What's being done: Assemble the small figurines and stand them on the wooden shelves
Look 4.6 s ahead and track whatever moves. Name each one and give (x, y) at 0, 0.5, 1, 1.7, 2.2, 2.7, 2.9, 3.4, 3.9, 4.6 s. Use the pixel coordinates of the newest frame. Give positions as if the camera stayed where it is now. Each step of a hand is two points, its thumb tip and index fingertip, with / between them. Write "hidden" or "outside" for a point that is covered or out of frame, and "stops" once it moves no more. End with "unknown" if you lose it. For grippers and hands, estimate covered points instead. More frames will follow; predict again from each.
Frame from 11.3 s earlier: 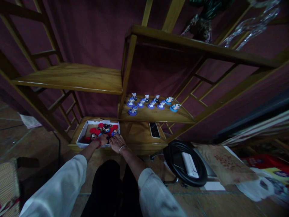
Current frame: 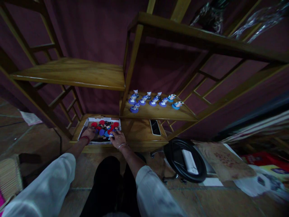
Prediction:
small white and purple figurine: (111, 136) (111, 136) (111, 136) (111, 133) (112, 133) (115, 133) (117, 134) (122, 138) (130, 143) (135, 143)
round purple figurine base: hidden hidden hidden hidden (105, 134) (110, 136) (113, 138) (118, 145) (125, 151) (130, 151)
left hand: (94, 133)/(96, 132) (95, 131)/(96, 133) (96, 130)/(95, 128) (100, 133)/(101, 131) (103, 136)/(106, 133) (109, 138)/(110, 136) (112, 139)/(112, 137) (115, 147)/(114, 143) (122, 152)/(122, 148) (127, 152)/(127, 147)
right hand: (111, 137)/(110, 134) (111, 137)/(110, 134) (111, 137)/(109, 134) (110, 135)/(110, 131) (111, 135)/(110, 130) (114, 136)/(114, 131) (116, 137)/(116, 131) (122, 142)/(121, 136) (129, 147)/(129, 141) (135, 148)/(134, 140)

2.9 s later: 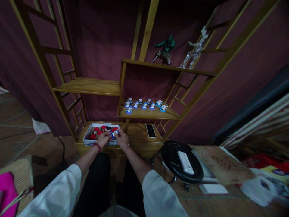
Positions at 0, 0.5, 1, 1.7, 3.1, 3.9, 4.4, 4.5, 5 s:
small white and purple figurine: (116, 132) (120, 133) (126, 135) (130, 135) stops
round purple figurine base: (113, 135) (117, 138) (122, 141) (126, 141) stops
left hand: (112, 136)/(112, 134) (115, 139)/(114, 136) (119, 142)/(120, 138) (123, 141)/(124, 137) stops
right hand: (116, 134)/(116, 130) (120, 135)/(119, 132) (125, 137)/(125, 134) (129, 137)/(129, 133) (130, 140)/(128, 134) (130, 140)/(127, 135) (129, 139)/(128, 134) stops

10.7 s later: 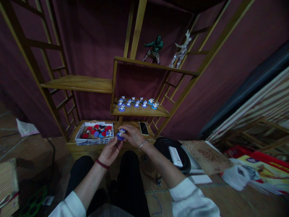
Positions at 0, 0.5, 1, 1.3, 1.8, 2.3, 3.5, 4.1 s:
right hand: (121, 134)/(117, 129) (121, 136)/(117, 131) (121, 136)/(117, 132) (122, 136)/(118, 127) (122, 135)/(119, 128) (122, 136)/(118, 131) (123, 136)/(120, 131) (125, 135)/(122, 126)

